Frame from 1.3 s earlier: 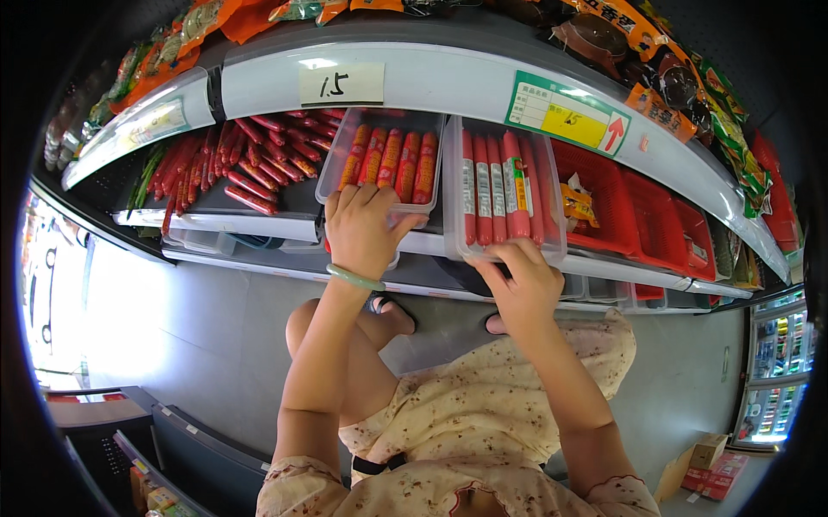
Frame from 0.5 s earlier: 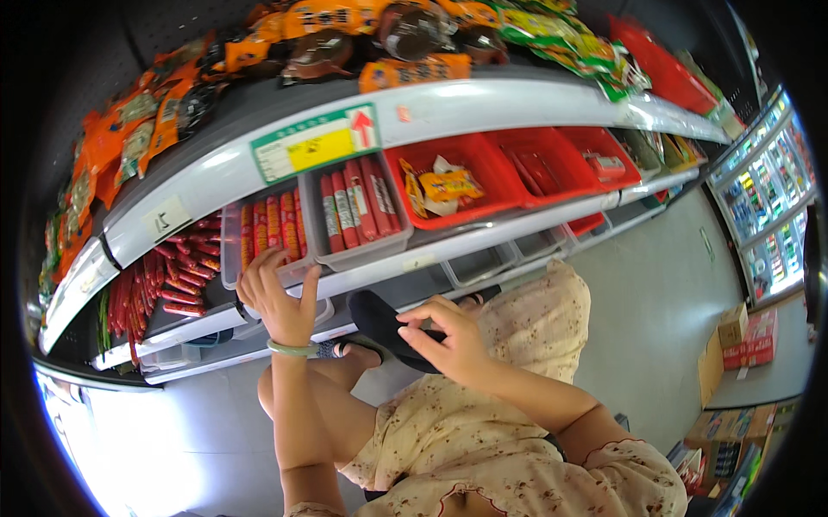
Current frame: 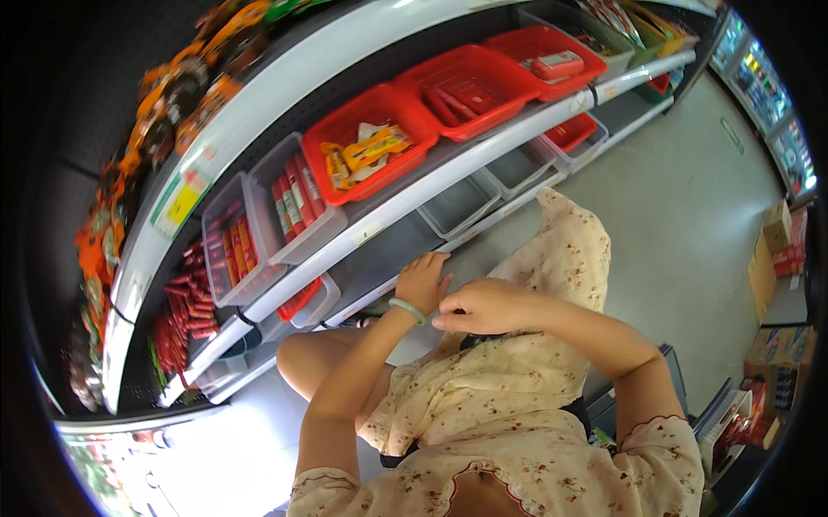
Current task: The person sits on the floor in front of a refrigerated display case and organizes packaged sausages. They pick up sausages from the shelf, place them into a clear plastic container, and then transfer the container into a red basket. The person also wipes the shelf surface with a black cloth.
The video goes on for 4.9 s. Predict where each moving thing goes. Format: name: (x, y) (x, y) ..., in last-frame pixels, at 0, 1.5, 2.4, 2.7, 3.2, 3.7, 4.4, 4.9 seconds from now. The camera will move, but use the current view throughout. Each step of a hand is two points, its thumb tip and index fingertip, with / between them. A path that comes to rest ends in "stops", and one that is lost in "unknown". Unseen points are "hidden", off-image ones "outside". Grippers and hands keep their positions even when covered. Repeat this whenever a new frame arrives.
black cloth: hidden (519, 241) (501, 248) (504, 231) (617, 200) (554, 194) (667, 314) (666, 263)
small clear plastic container: (457, 204) (440, 249) (447, 268) (423, 254) (406, 249) (423, 229) stops
large clear plastic container: (576, 141) (576, 141) (576, 141) (576, 141) (563, 138) (575, 138) (651, 198) (571, 207)
empty red plastic basket: (571, 132) (571, 132) (571, 132) (571, 132) (571, 132) (583, 131) (643, 180) (538, 195)
left hand: (446, 274)/(443, 254) (405, 273)/(407, 274) (407, 278)/(394, 283) (383, 280)/(390, 294) (381, 279)/(396, 287) (405, 253)/(414, 268) (584, 226)/(583, 208) (557, 234)/(545, 219)
right hand: (437, 324)/(464, 326) (525, 212)/(521, 208) (509, 212)/(504, 205) (497, 189)/(501, 194) (573, 154)/(575, 163) (578, 151)/(578, 163) (686, 250)/(689, 263) (620, 234)/(630, 245)

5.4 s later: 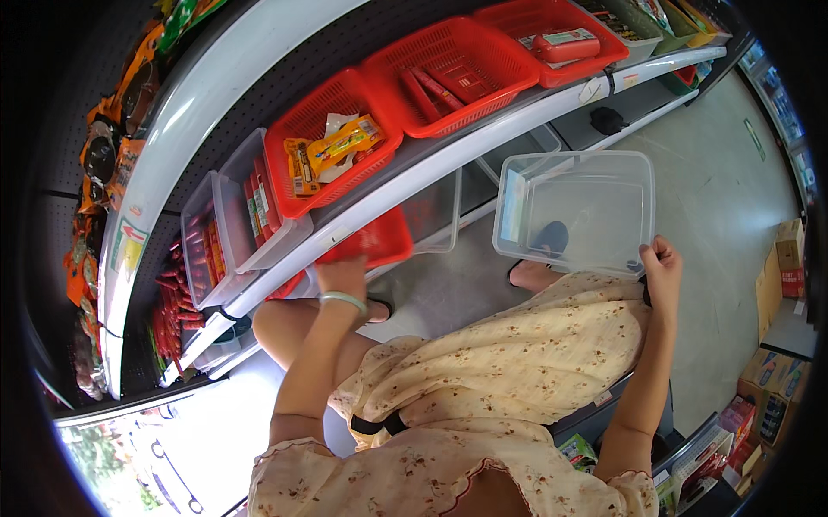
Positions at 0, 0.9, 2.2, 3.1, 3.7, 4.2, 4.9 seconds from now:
black cloth: (646, 292) (646, 295) (643, 286) (526, 307) (527, 313) (520, 299) (464, 296)
large clear plastic container: (574, 212) (513, 260) (419, 267) (480, 285) (497, 290) (491, 285) (496, 264)
empty red plastic basket: (369, 239) (336, 256) stops
left hand: (362, 269)/(362, 256) (427, 278)/(436, 261) (416, 320)/(364, 271) (419, 318)/(393, 264) (428, 318)/(405, 264) (423, 325)/(394, 264) (446, 324)/(390, 262)
right hand: (642, 246)/(656, 263) (631, 269)/(647, 274) (702, 310)/(730, 308) (495, 287)/(492, 274) (512, 275)/(508, 246) (522, 230)/(516, 213) (451, 326)/(447, 316)

